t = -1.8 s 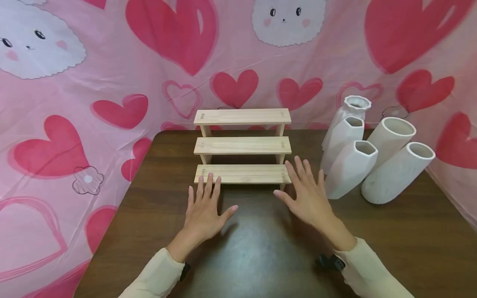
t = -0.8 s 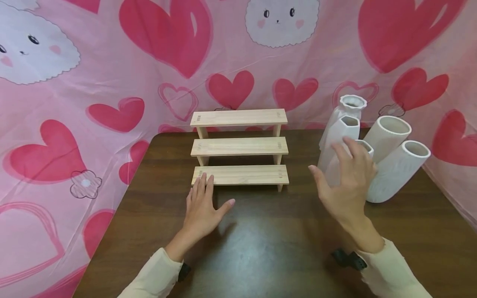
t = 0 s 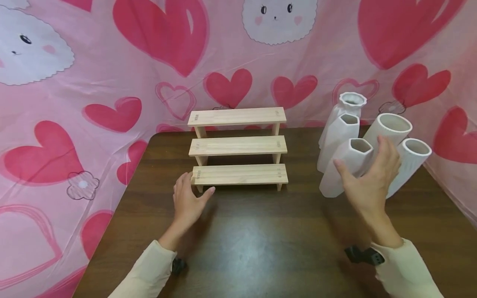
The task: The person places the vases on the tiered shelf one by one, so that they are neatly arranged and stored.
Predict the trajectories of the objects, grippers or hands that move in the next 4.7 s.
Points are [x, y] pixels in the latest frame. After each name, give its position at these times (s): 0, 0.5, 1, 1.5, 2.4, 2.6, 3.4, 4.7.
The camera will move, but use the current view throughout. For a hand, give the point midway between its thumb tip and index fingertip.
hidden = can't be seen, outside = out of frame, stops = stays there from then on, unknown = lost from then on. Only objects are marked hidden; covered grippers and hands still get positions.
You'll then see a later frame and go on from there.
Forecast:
white faceted vase: [344, 167] [344, 167] [344, 167] [344, 167] [341, 168] [337, 166] [322, 155] [259, 141]
right hand: [359, 148] [360, 152] [355, 155] [355, 155] [351, 157] [349, 156] [337, 141] [269, 126]

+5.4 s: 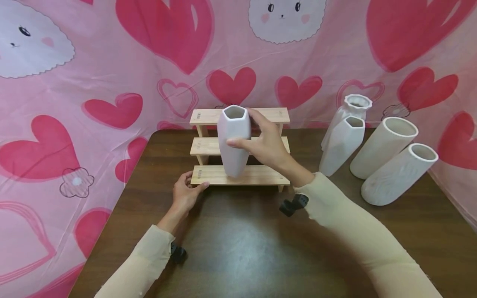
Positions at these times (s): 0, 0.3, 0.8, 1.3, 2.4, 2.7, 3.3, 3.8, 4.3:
white faceted vase: [234, 142] [225, 142] [219, 145] [214, 147] stops
right hand: [233, 126] [221, 126] [215, 129] [209, 132] [209, 134] [209, 133] [209, 133] [214, 132] [250, 128]

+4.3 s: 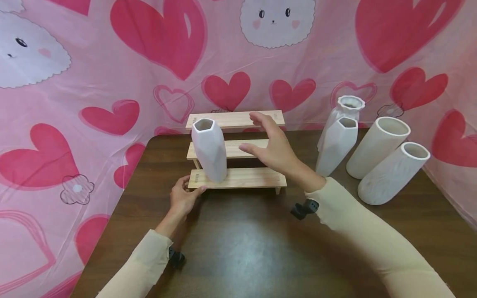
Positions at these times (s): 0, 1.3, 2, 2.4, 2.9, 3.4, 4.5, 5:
white textured tapered vase: [392, 174] [392, 174] [392, 174] [392, 174] [389, 173] [389, 174] [351, 166] [319, 156]
right hand: [243, 130] [350, 117] [422, 130] [407, 147] [398, 155] [400, 156] [360, 147] [324, 136]

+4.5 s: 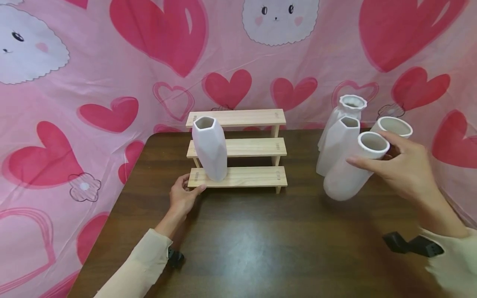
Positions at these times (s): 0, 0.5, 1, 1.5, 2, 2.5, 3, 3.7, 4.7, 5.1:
white textured tapered vase: [355, 166] [322, 156] [288, 152] [265, 151] [256, 152] stops
right hand: [363, 147] [327, 136] [287, 132] [260, 133] [249, 135] [246, 138] [254, 134] [306, 124] [363, 120] [362, 128]

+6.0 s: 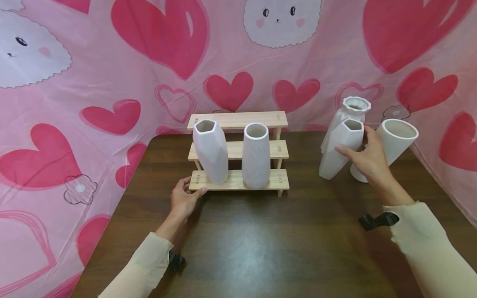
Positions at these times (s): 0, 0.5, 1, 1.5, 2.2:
white faceted vase: [341, 149] [341, 149] [340, 151] [336, 142] [325, 120]
right hand: [349, 136] [350, 135] [348, 135] [345, 124] [335, 98]

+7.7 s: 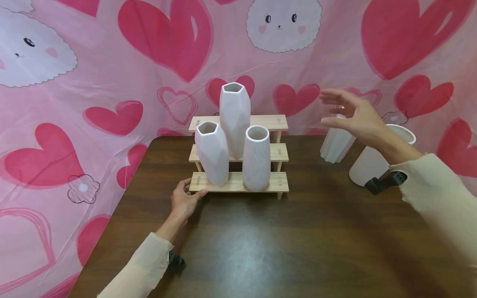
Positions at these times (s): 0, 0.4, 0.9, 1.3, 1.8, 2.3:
right hand: [324, 105] [359, 103] [406, 112] [404, 129] [392, 142] [391, 140]

